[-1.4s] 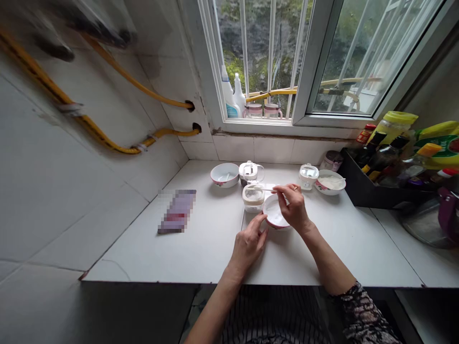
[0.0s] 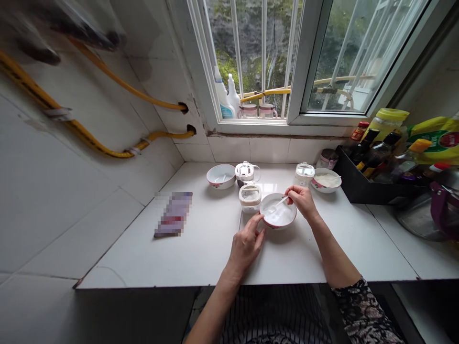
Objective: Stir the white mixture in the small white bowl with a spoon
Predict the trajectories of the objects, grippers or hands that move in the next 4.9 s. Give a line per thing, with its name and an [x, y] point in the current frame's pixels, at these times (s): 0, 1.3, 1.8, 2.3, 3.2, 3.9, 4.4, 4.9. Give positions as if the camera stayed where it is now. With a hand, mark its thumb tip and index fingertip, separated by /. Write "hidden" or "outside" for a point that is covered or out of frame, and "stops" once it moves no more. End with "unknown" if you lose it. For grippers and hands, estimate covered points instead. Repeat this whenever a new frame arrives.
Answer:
small white plastic spoon: [277, 204] [279, 208] [277, 205] [275, 196] [277, 207] [276, 200] [258, 193] [279, 207]
right hand: [289, 194]/[285, 196] [284, 196]/[280, 200] [286, 197]/[282, 199] [287, 189]/[285, 189] [282, 197]/[278, 200] [288, 193]/[285, 194] [270, 194]/[263, 195] [284, 197]/[281, 201]

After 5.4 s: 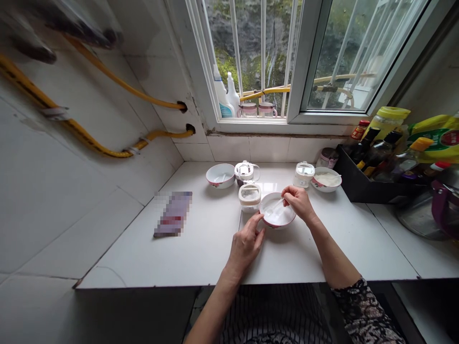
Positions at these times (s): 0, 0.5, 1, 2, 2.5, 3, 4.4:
small white plastic spoon: [276, 205] [277, 199] [256, 192] [275, 204] [274, 204] [276, 200] [274, 208]
right hand: [286, 196]/[282, 198] [288, 191]/[285, 192] [270, 193]/[263, 195] [284, 196]/[280, 199] [285, 196]/[280, 198] [289, 193]/[285, 194] [281, 199]/[277, 203]

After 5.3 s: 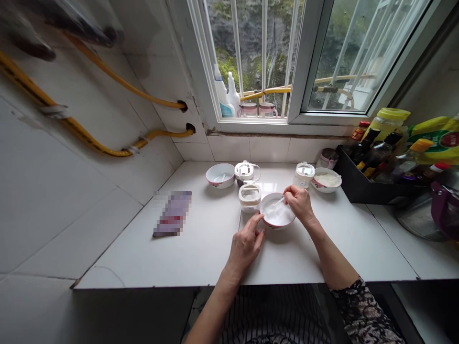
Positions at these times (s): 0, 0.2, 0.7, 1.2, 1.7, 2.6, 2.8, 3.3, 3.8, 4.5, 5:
small white plastic spoon: [278, 204] [277, 204] [276, 204] [275, 196] [267, 190] [275, 206] [276, 202] [272, 190] [271, 191] [275, 208] [277, 204]
right hand: [287, 195]/[283, 197] [286, 195]/[283, 199] [285, 197]/[280, 199] [287, 187]/[284, 188] [283, 190]/[276, 190] [285, 196]/[280, 200] [288, 194]/[283, 195] [286, 185]/[282, 186] [283, 190]/[277, 190] [284, 198]/[279, 202] [288, 195]/[283, 197]

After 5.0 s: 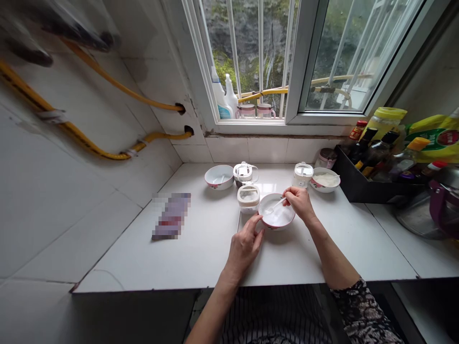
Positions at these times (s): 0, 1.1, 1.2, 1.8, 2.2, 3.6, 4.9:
small white plastic spoon: [276, 204] [265, 191] [274, 198] [270, 206] [273, 205] [272, 212] [284, 199]
right hand: [287, 195]/[282, 198] [278, 190]/[272, 190] [284, 190]/[279, 192] [276, 199]/[271, 203] [283, 195]/[279, 197] [278, 205]/[279, 209] [298, 192]/[295, 193]

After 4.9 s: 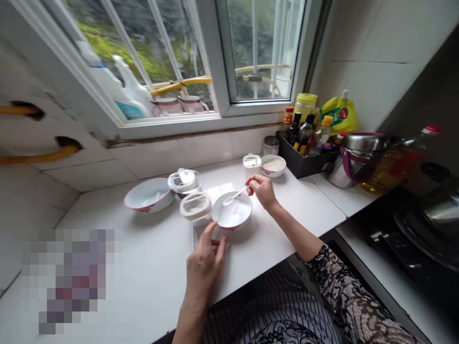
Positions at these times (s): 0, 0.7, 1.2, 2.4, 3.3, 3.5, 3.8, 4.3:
small white plastic spoon: [236, 195] [225, 210] [232, 207] [219, 185] [228, 210] [230, 208] [229, 203] [223, 191]
right hand: [249, 183]/[246, 185] [229, 198]/[227, 203] [237, 192]/[233, 199] [233, 180]/[229, 182] [231, 200]/[228, 205] [235, 196]/[232, 202] [239, 191]/[235, 194] [237, 182]/[234, 183]

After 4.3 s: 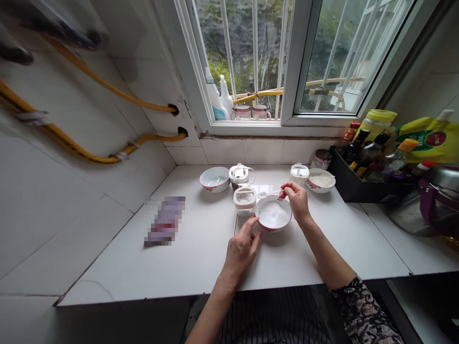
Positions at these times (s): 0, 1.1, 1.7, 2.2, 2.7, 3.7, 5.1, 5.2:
small white plastic spoon: [270, 193] [268, 210] [273, 203] [254, 194] [271, 209] [270, 209] [266, 214] [267, 213]
left hand: [256, 232]/[260, 219] [256, 233]/[259, 219] [256, 233]/[259, 219] [256, 232]/[258, 218] [256, 233]/[259, 219] [257, 233]/[257, 219] [265, 233]/[262, 223] [265, 233]/[262, 222]
right hand: [284, 188]/[281, 189] [275, 202]/[271, 205] [285, 195]/[281, 196] [267, 194]/[261, 195] [278, 201]/[275, 203] [278, 199]/[274, 200] [271, 203]/[266, 205] [273, 201]/[269, 204]

